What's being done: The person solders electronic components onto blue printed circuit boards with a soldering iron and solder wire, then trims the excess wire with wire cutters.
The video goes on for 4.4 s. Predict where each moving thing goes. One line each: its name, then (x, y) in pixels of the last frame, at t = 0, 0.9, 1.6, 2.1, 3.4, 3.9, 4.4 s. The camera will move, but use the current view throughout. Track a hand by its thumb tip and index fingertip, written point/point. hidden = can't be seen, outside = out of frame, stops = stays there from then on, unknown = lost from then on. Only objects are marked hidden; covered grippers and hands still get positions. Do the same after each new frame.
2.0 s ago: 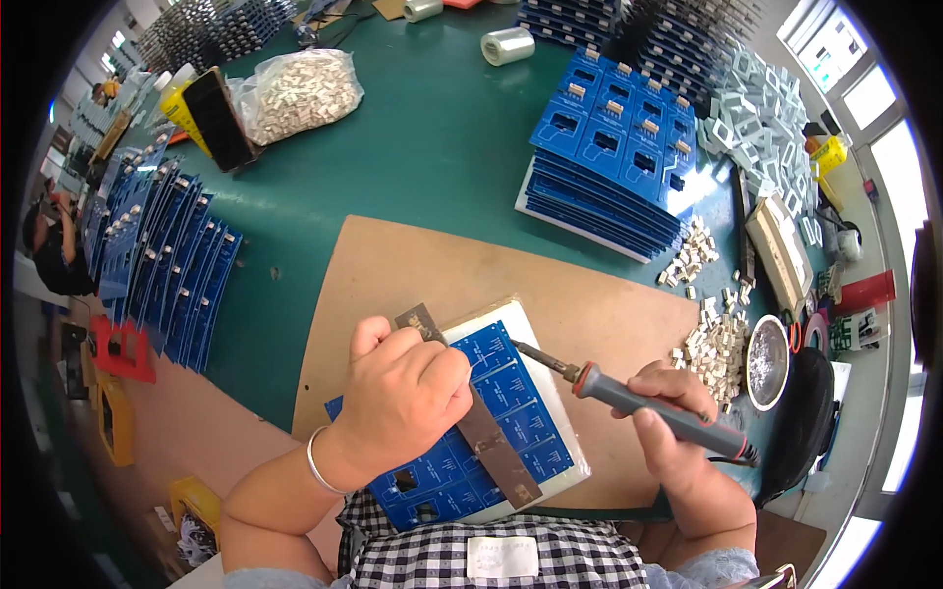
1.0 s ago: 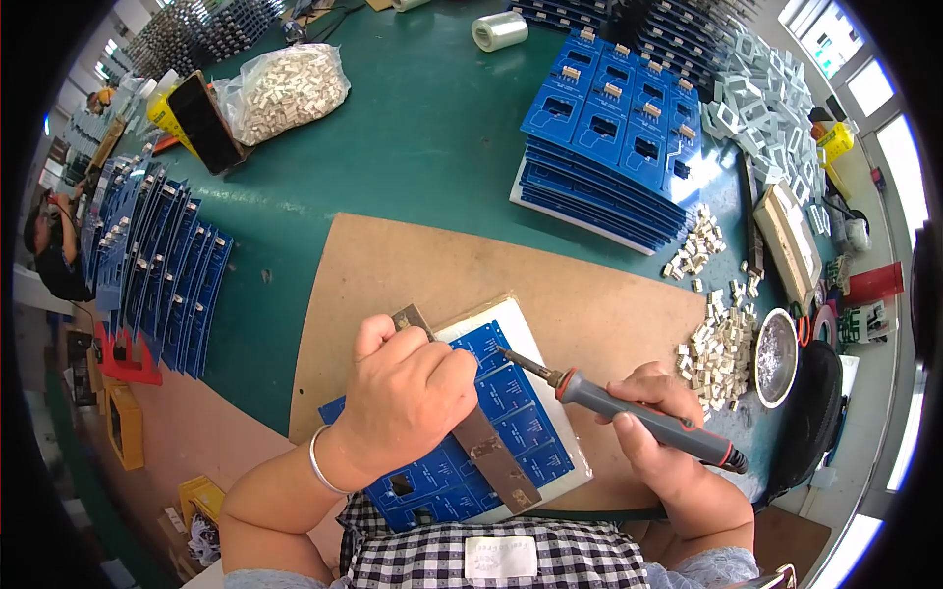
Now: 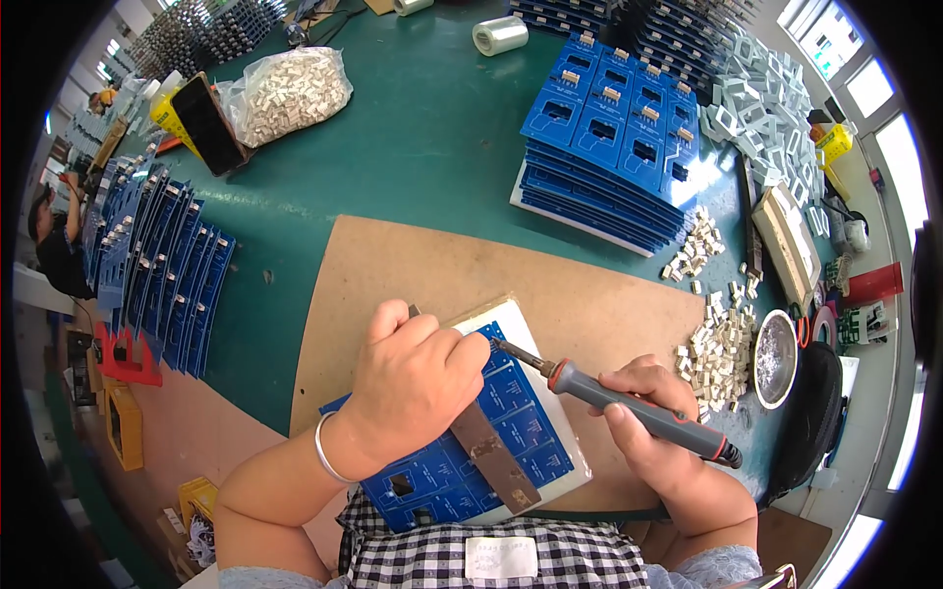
gray and orange soldering iron: (616, 402) (620, 427) (616, 426) (623, 423) (636, 457) (632, 456) (641, 453)
thin silver solder wire: (491, 363) (490, 374) (491, 372) (475, 364) (509, 400) (507, 397) hidden
left hand: (465, 355)/(457, 370) (461, 378)/(454, 398) (466, 377)/(463, 388) (449, 365)/(450, 369) (476, 408)/(476, 413) (476, 407)/(479, 409) (492, 422)/(493, 420)
right hand: (604, 410)/(606, 383) (603, 441)/(609, 411) (605, 436)/(606, 407) (608, 435)/(610, 404) (624, 466)/(632, 439) (624, 463)/(627, 436) (630, 467)/(637, 438)

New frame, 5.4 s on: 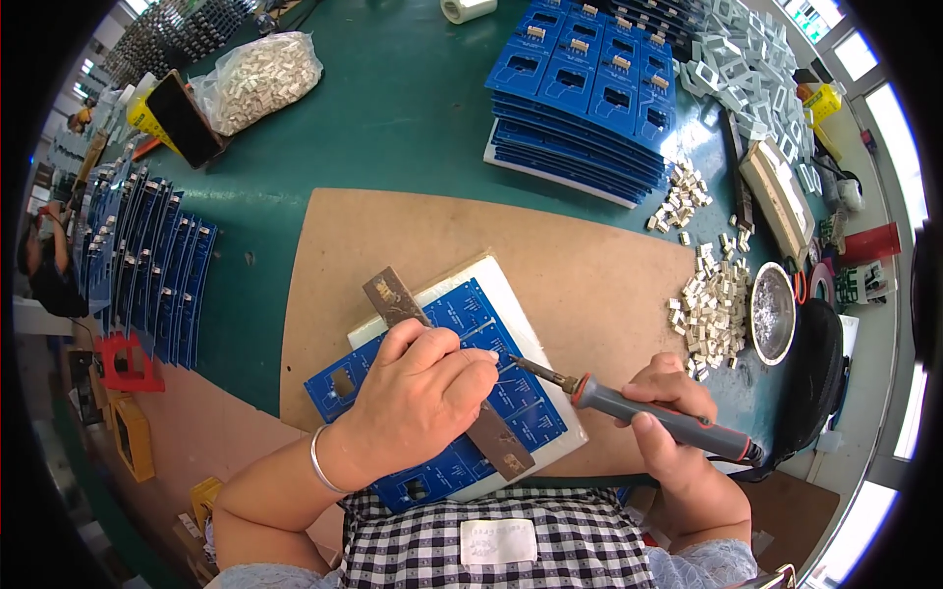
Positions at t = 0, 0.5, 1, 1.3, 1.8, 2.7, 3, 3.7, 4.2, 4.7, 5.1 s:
gray and orange soldering iron: (637, 412) (645, 403) (632, 401) (628, 401) (625, 397) (629, 426) (625, 426) (626, 427) (654, 448) (641, 450) (638, 445)
thin silver solder wire: hidden hidden (487, 349) (487, 350) (488, 344) (494, 373) (494, 372) (481, 358) (512, 391) (518, 392) (519, 386)
left hand: (480, 379)/(482, 374) (479, 380)/(480, 375) (454, 358)/(463, 357) (455, 356)/(464, 355) (460, 353)/(466, 346) (464, 375)/(471, 377) (464, 373)/(471, 377) (458, 367)/(457, 369) (488, 395)/(486, 403) (492, 394)/(496, 403) (489, 389)/(493, 398)
right hand: (625, 421)/(629, 394) (634, 412)/(639, 386) (624, 407)/(626, 382) (614, 410)/(619, 382) (612, 407)/(614, 379) (611, 438)/(620, 407) (605, 435)/(613, 407) (609, 436)/(614, 407) (644, 456)/(650, 432) (624, 456)/(632, 432) (623, 452)/(630, 429)

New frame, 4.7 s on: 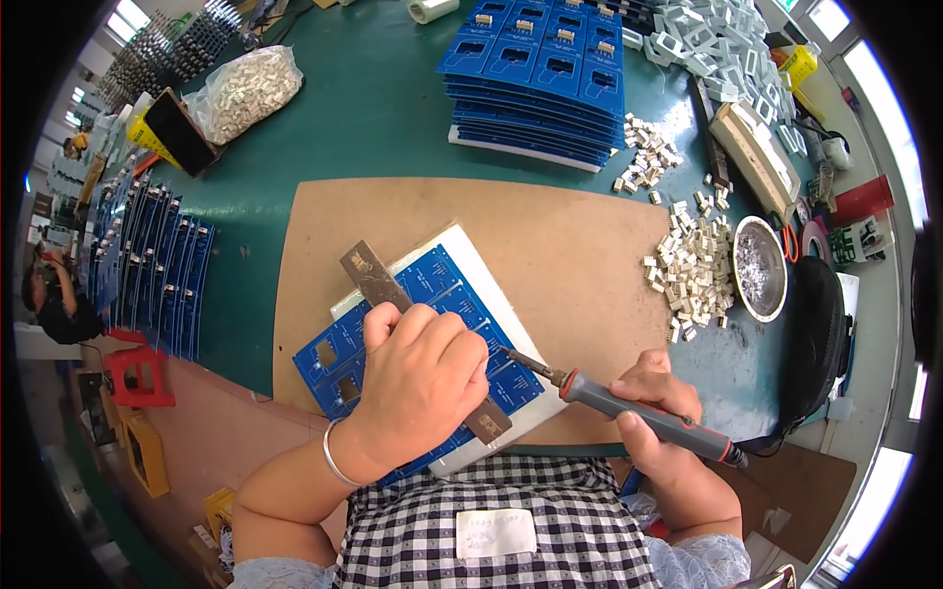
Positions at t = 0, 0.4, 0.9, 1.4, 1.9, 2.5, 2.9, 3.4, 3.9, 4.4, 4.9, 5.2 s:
gray and orange soldering iron: (625, 411) (621, 405) (619, 397) (622, 399) (622, 395) (636, 400) (619, 376) (606, 372) (620, 393) (623, 392) (618, 426) (618, 425)
thin silver solder wire: (494, 355) (493, 349) hidden hidden hidden hidden hidden (481, 392) (461, 354) (461, 360) (474, 384) (474, 384)
left hand: (469, 359)/(470, 365) (465, 355)/(467, 361) (468, 352)/(470, 354) (468, 379)/(486, 357) (471, 375)/(481, 363) (475, 373)/(480, 365) (467, 392)/(479, 380) (446, 404)/(447, 401) (421, 370)/(421, 370) (423, 376)/(420, 378) (438, 398)/(433, 402) (438, 393)/(434, 399)
right hand: (607, 417)/(615, 392) (606, 412)/(612, 388) (602, 405)/(608, 378) (607, 405)/(608, 380) (605, 403)/(606, 379) (623, 404)/(621, 378) (587, 449)/(600, 401) (575, 417)/(587, 387) (623, 402)/(605, 372) (635, 406)/(621, 372) (609, 435)/(617, 410) (610, 434)/(617, 409)

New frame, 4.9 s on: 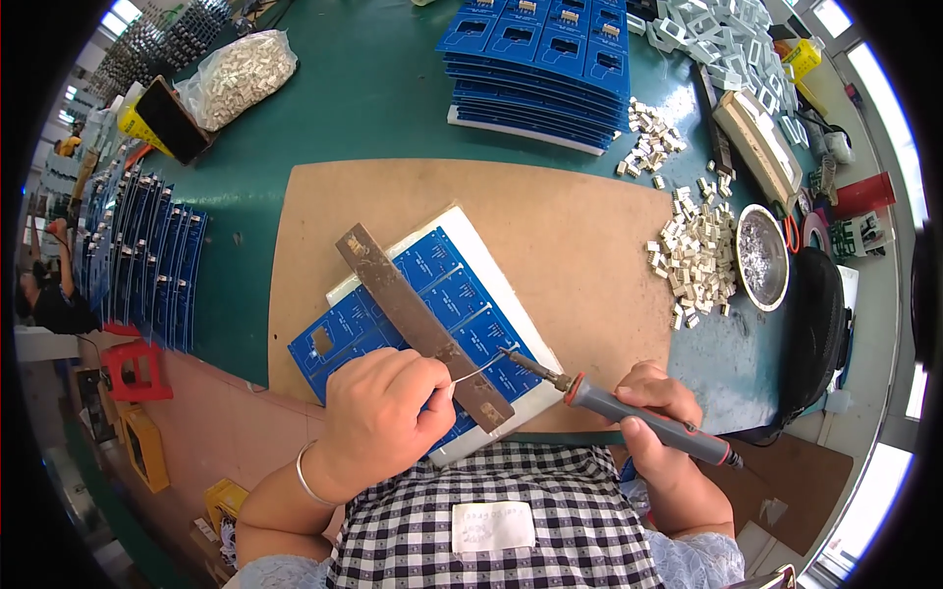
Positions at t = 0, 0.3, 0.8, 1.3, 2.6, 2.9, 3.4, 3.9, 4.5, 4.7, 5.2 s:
gray and orange soldering iron: (622, 414) (622, 413) (620, 404) (623, 402) (646, 427) (651, 424) (648, 424) (647, 423) (671, 405) (666, 408) (646, 422)
thin silver solder wire: (474, 371) (474, 371) (471, 364) (476, 364) (506, 383) (508, 409) (517, 398) (517, 397) (511, 390) (509, 388) (504, 382)
left hand: (437, 386)/(433, 390) (438, 380)/(434, 386) (436, 375)/(435, 380) (443, 376)/(441, 378) (472, 392)/(471, 396) (485, 407)/(490, 408) (496, 406)/(501, 403) (496, 407)/(503, 401) (494, 410)/(501, 404) (494, 413)/(497, 408) (466, 396)/(477, 394)
right hand: (612, 423)/(620, 398) (613, 422)/(620, 397) (611, 411)/(616, 387) (611, 412)/(617, 385) (635, 438)/(642, 413) (642, 436)/(649, 410) (637, 435)/(644, 410) (636, 434)/(642, 408) (674, 418)/(678, 393) (675, 420)/(677, 394) (642, 433)/(646, 408)

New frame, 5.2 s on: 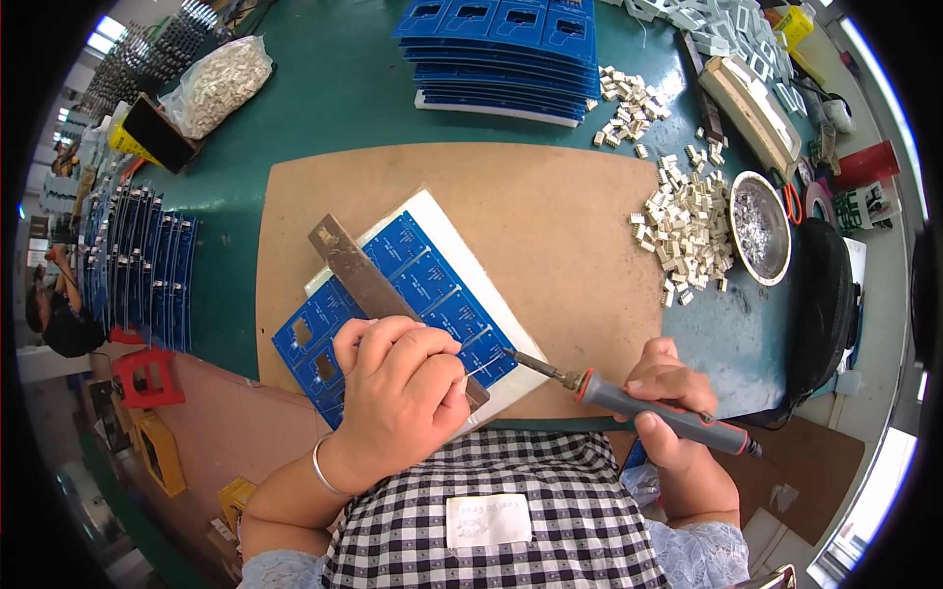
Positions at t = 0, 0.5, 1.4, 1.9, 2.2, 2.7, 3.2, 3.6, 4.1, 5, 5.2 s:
gray and orange soldering iron: (634, 408) (629, 408) (624, 398) (646, 412) (635, 428) (629, 429) (626, 424) (630, 426) (773, 271) (769, 379) (769, 379)
thin silver solder wire: (482, 367) (484, 365) (486, 356) (487, 366) (495, 379) (495, 380) (497, 371) (470, 357) hidden hidden hidden
flat brown metal bar: (393, 311) (393, 311) (393, 311) (393, 311) (393, 311) (393, 311) (393, 311) (393, 311) (393, 311) (448, 286) (596, 263)
blue circuit board panel: (392, 331) (392, 331) (392, 331) (392, 331) (392, 331) (392, 331) (392, 331) (392, 331) (392, 331) (399, 344) (372, 345)
left hand: (444, 382)/(452, 379) (447, 379)/(454, 377) (456, 366)/(462, 362) (453, 375)/(459, 374) (460, 388)/(469, 385) (463, 390)/(470, 387) (466, 375)/(472, 377) (446, 363)/(444, 361) (232, 350)/(223, 378) (353, 399)/(362, 385) (318, 395)/(314, 387)
right hand: (629, 420)/(633, 393) (623, 419)/(627, 392) (619, 414)/(622, 383) (639, 423)/(643, 394) (628, 441)/(633, 413) (619, 441)/(626, 411) (617, 435)/(623, 406) (620, 434)/(623, 407) (783, 302)/(779, 288) (444, 288)/(423, 221) (594, 260)/(589, 198)

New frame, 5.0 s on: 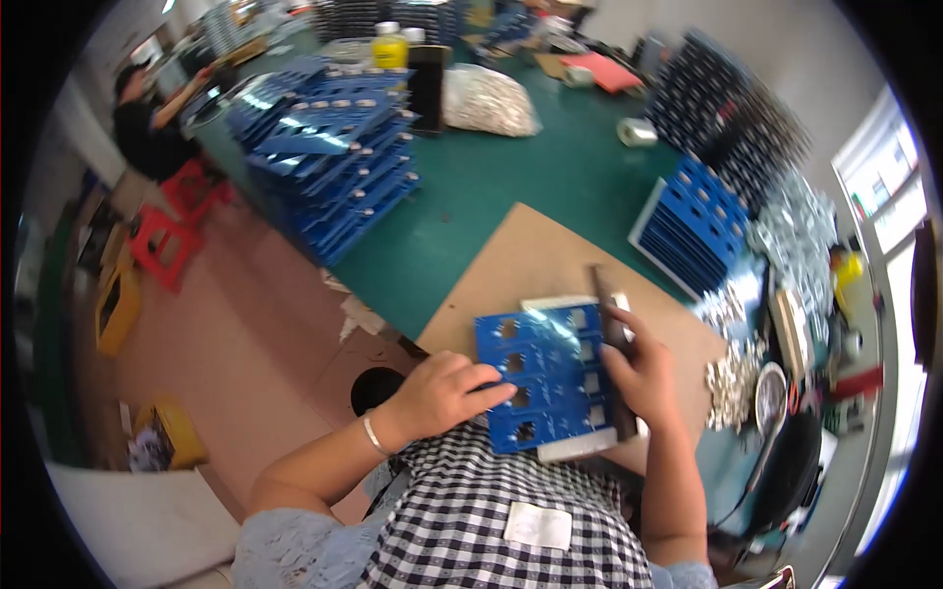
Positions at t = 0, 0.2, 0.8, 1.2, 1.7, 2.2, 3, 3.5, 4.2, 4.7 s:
thin silver solder wire: hidden hidden (270, 212) (273, 235) (258, 222) (428, 186) (606, 177) (601, 189) hidden hidden
flat brown metal bar: (614, 353) (684, 382) (674, 403) stops
blue circuit board panel: (547, 377) (557, 364) (308, 90) (325, 95) (331, 109) stops
backing board with white foam face: (581, 377) (581, 377) (581, 377) (581, 377) (583, 370) (749, 257) (709, 185) (706, 189) (533, 173) (495, 259)
blue circuit board panel: (704, 211) (704, 211) (704, 211) (704, 211) (704, 211) hidden hidden hidden (545, 266) (473, 335)
left hand: (483, 399)/(508, 391) (487, 377)/(510, 368) (244, 109)/(241, 127) (275, 108)/(273, 130) (190, 121)/(232, 100) (579, 90)/(620, 131) (683, 147)/(670, 150) (677, 147)/(669, 153) (499, 139)/(563, 128) (426, 268)/(481, 248)
right hand: (608, 354)/(615, 308) (683, 380)/(696, 343) (665, 405)/(682, 371) (667, 404)/(684, 371) (565, 459)/(565, 403) (802, 355)/(806, 321) (748, 206)/(750, 214) (742, 209)/(749, 219) (611, 185)/(639, 173) (530, 257)/(568, 204)

